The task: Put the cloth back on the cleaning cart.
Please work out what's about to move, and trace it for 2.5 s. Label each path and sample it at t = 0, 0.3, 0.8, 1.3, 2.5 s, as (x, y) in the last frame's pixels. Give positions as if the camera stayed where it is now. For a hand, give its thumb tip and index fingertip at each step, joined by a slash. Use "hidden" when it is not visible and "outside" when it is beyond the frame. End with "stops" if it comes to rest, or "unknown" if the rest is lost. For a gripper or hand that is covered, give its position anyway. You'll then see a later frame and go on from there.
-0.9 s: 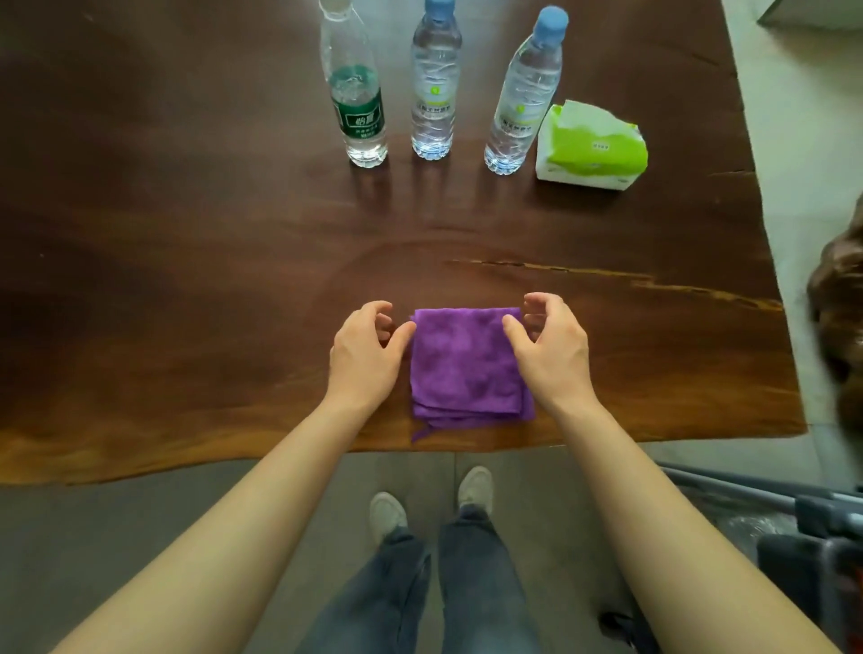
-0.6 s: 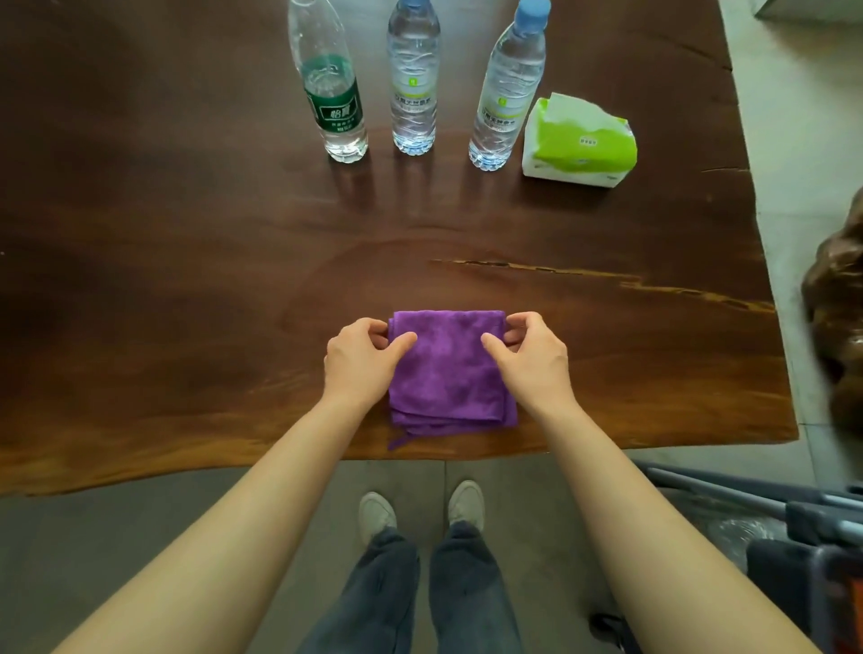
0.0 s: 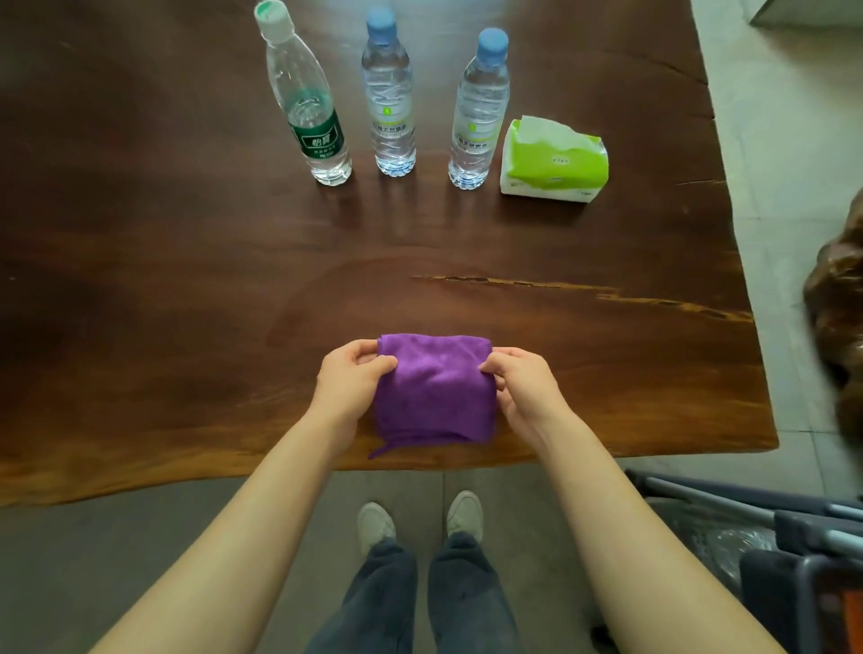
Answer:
folded purple cloth: (434, 388) (466, 398) (717, 621) hidden outside
left hand: (393, 363)/(394, 350) (433, 338)/(421, 345) (696, 499)/(728, 484) unknown
right hand: (482, 375)/(477, 362) (526, 396)/(532, 337) (826, 629)/(841, 614) unknown

